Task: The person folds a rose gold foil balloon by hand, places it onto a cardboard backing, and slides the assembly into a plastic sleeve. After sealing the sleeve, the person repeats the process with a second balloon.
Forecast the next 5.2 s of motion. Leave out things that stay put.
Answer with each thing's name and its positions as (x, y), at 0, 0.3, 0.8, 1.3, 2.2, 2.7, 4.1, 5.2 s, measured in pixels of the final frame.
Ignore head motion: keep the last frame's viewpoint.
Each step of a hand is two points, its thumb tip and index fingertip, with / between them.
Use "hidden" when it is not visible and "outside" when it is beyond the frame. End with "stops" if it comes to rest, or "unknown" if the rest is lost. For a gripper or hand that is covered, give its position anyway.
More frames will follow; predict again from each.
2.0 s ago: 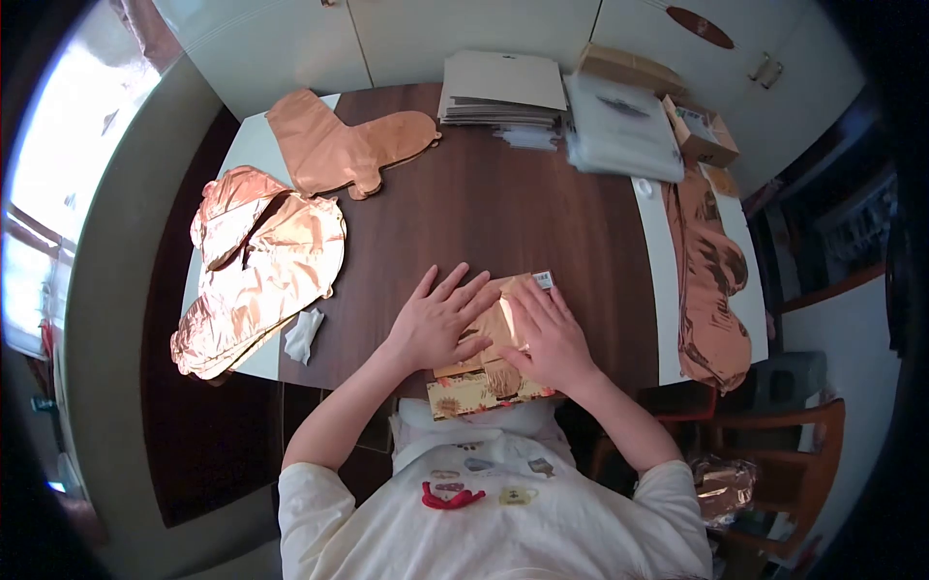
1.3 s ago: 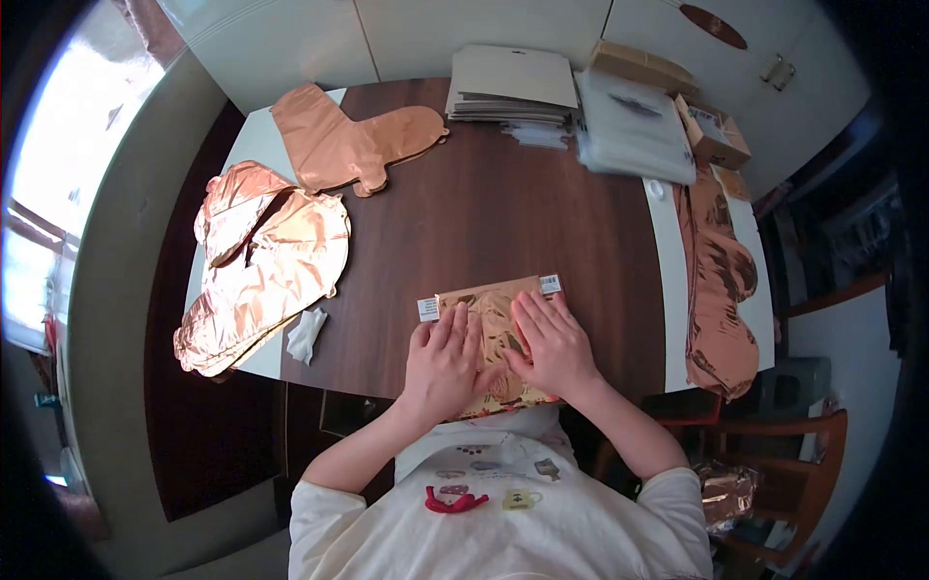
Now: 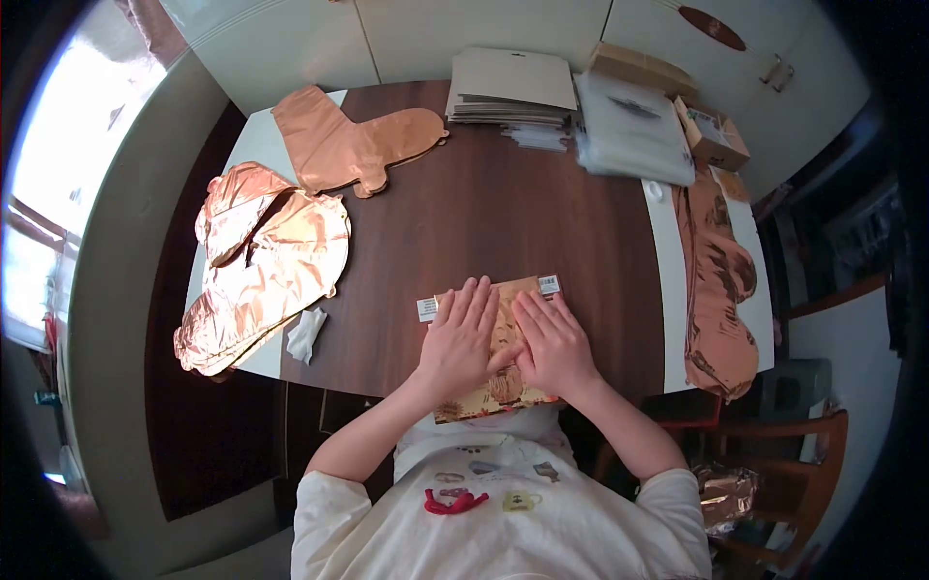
folded rose gold foil balloon: (501, 332) (503, 333) (497, 332) (493, 340) (516, 311) (527, 312) (495, 340) (509, 331)
left hand: (515, 345)/(491, 288) (510, 344)/(492, 291) (506, 353)/(471, 298) (497, 325)/(494, 275) (503, 328)/(511, 285) (498, 323)/(511, 283) unknown
right hand: (520, 342)/(519, 305) (518, 322)/(518, 295) (512, 323)/(521, 282) (512, 331)/(520, 283) (330, 330)/(317, 323) (389, 358)/(382, 324) (511, 361)/(508, 351) (506, 422)/(501, 371)

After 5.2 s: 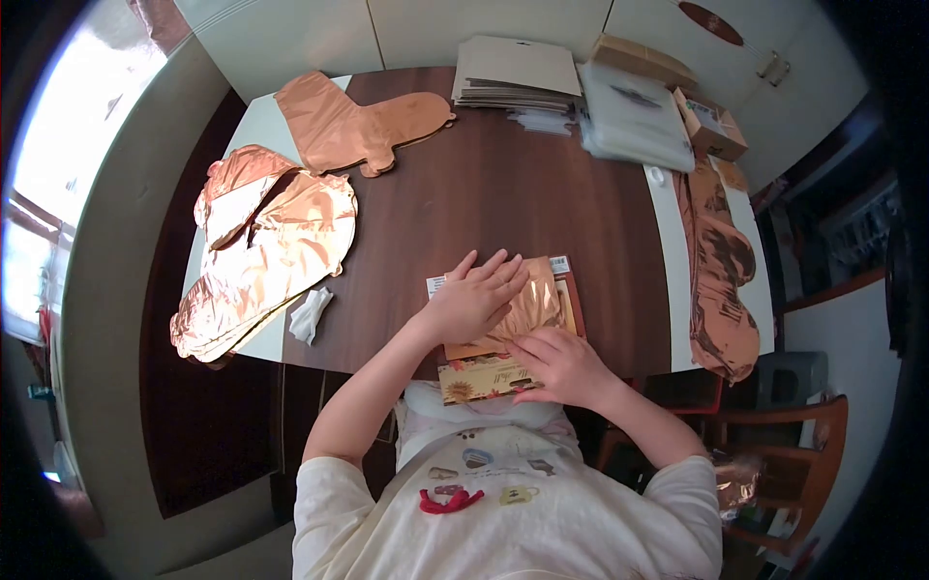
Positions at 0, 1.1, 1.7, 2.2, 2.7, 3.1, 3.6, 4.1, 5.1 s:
folded rose gold foil balloon: (520, 307) (509, 307) (518, 308) (516, 308) (519, 305) (519, 315) (522, 315) (505, 317) (485, 362)
printed cardboard backing card: (505, 345) (505, 345) (505, 345) (506, 356) (552, 365) (637, 293) (621, 264) (621, 264) (594, 314)
left hand: (507, 309)/(523, 268) (509, 343)/(492, 266) (523, 324)/(529, 257) (524, 330)/(537, 268) (526, 330)/(536, 268) (525, 336)/(534, 269) (524, 336)/(521, 257) (508, 343)/(498, 275) (457, 394)/(470, 362)
right hand: (518, 401)/(513, 348) (522, 338)/(535, 260) (521, 340)/(536, 263) (521, 398)/(521, 371) (580, 427)/(575, 423) (665, 334)/(663, 331) (536, 303)/(542, 260) (510, 309)/(524, 257) (583, 392)/(583, 357)

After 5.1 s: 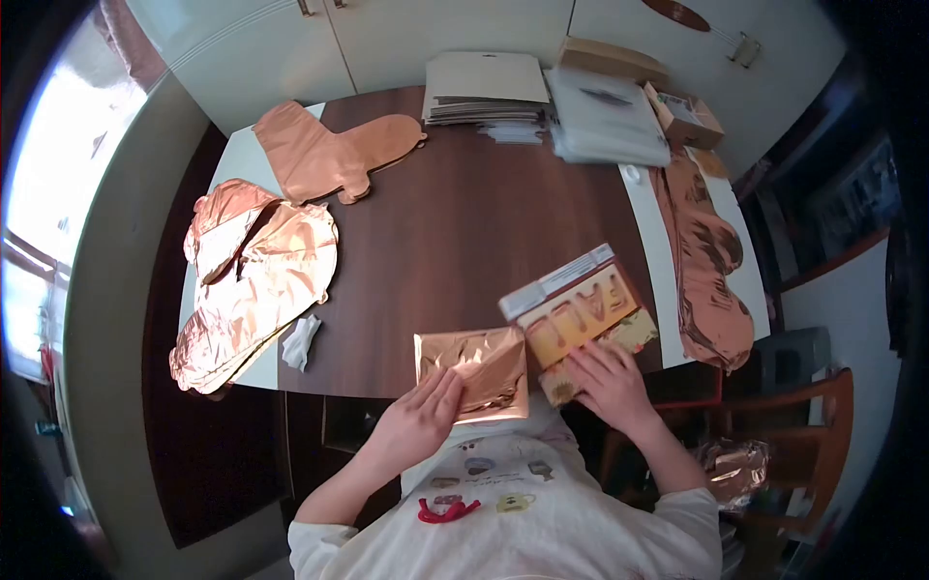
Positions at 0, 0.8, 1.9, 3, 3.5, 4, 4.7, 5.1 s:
folded rose gold foil balloon: (472, 376) (445, 343) (480, 339) (487, 337) (474, 343) (439, 377) (438, 374) (439, 385)
printed cardboard backing card: (578, 319) (502, 318) (496, 332) (492, 328) (483, 333) (442, 361) (436, 362) (436, 371)
left hand: (447, 409)/(457, 377) (414, 361)/(436, 353) (436, 369)/(422, 339) (482, 396)/(478, 298) (450, 389)/(425, 324) (424, 404)/(440, 408) (434, 400)/(455, 399) (439, 405)/(461, 406)
right hand: (574, 397)/(571, 362) (527, 288)/(534, 247) (532, 369)/(509, 281) (541, 382)/(513, 282) (536, 385)/(498, 285) (516, 369)/(421, 314) (353, 340)/(318, 321) (314, 334)/(315, 327)

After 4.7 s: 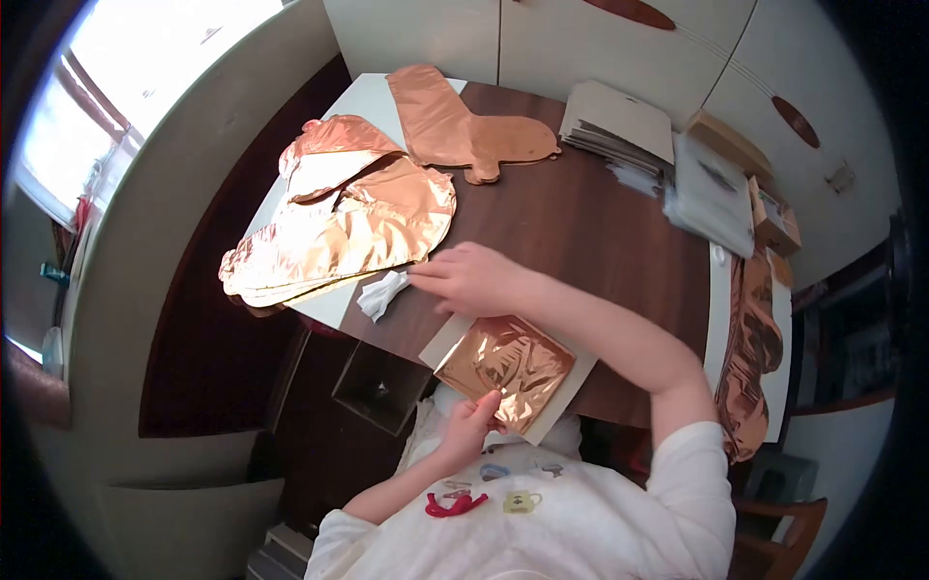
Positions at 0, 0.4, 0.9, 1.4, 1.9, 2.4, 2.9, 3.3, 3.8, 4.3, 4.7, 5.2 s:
folded rose gold foil balloon: (505, 370) (502, 380) (501, 373) (497, 375) (495, 376) (489, 368) (477, 363) (506, 374) (508, 376) (511, 376) (504, 377) (503, 377)
printed cardboard backing card: (511, 358) (508, 366) (510, 359) (508, 361) (505, 363) (500, 356) (482, 348) (512, 358) stops
clear plastic sleeve: hidden hidden (718, 193) (714, 187) (639, 246) (624, 267) (617, 280) (597, 289) (583, 295) (581, 295) (566, 298) (565, 305)
left hand: (493, 393)/(510, 399) (496, 399)/(512, 407) (488, 401)/(504, 407) (483, 403)/(498, 406) (477, 404)/(494, 407) (475, 401)/(491, 402) (472, 394)/(490, 404) (497, 403)/(511, 412) (494, 404)/(510, 407) (499, 404)/(514, 405) stops
right hand: (442, 310)/(416, 280) (402, 290)/(406, 284) (667, 180)/(681, 160) (719, 188)/(719, 188) (603, 274)/(613, 261) (607, 310)/(615, 286) (598, 326)/(598, 320) (568, 313)/(565, 309) (550, 333)/(550, 327) (538, 321)/(546, 317) (530, 343)/(535, 339) (532, 357)/(535, 354)

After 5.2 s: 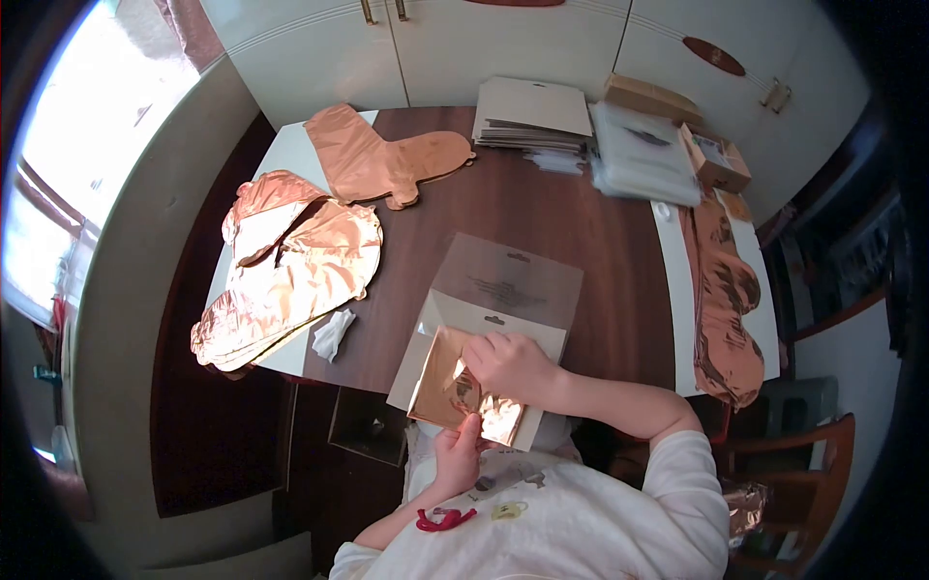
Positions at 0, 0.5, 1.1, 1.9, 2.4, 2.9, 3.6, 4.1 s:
folded rose gold foil balloon: (464, 387) (472, 383) (482, 363) (487, 365) (487, 360) (487, 349) (485, 338) (487, 324)
printed cardboard backing card: (476, 367) (483, 367) (484, 351) (488, 354) (485, 347) (485, 339) (484, 328) (486, 315)
clear plastic sleeve: (501, 304) (494, 322) (488, 341) (490, 348) (485, 348) (485, 345) (484, 335) (487, 324)
left hand: (471, 417)/(483, 415) (460, 418)/(472, 420) (462, 409)/(472, 412) (456, 418)/(471, 414) (470, 417)/(480, 415) (477, 430)/(477, 427) (441, 388)/(452, 368) (436, 367)/(448, 342)
right hand: (484, 363)/(485, 358) (483, 383)/(482, 376) (480, 400)/(479, 391) (481, 420)/(481, 410) (486, 410)/(482, 397) (489, 407)/(490, 374) (531, 385)/(522, 373) (539, 370)/(534, 357)

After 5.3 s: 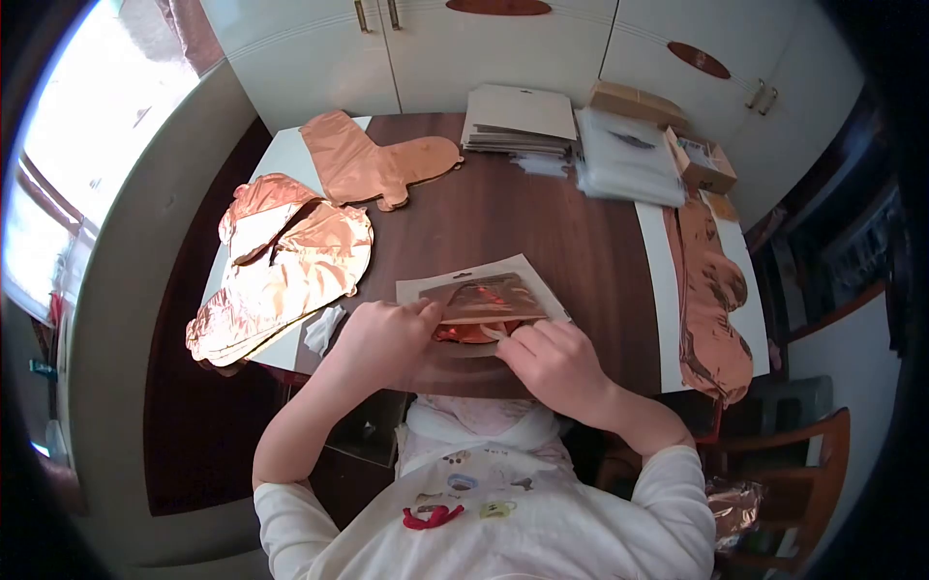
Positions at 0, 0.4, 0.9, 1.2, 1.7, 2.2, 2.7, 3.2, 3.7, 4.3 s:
thin clear plastic straw: hidden hidden hidden hidden hidden hidden hidden hidden (536, 157) (556, 267)
left hand: (417, 338)/(428, 313) (432, 363)/(443, 332) (450, 371)/(450, 343) (457, 355)/(447, 311) (474, 369)/(454, 290) (479, 364)/(450, 289) unknown
right hand: (513, 359)/(513, 352) (484, 401)/(486, 361) (479, 414)/(480, 368) (522, 389)/(519, 351) (517, 357)/(508, 281) (522, 325)/(510, 256) (545, 187)/(551, 175) (512, 169)/(516, 155) (514, 164)/(515, 160) (551, 268)/(553, 258)

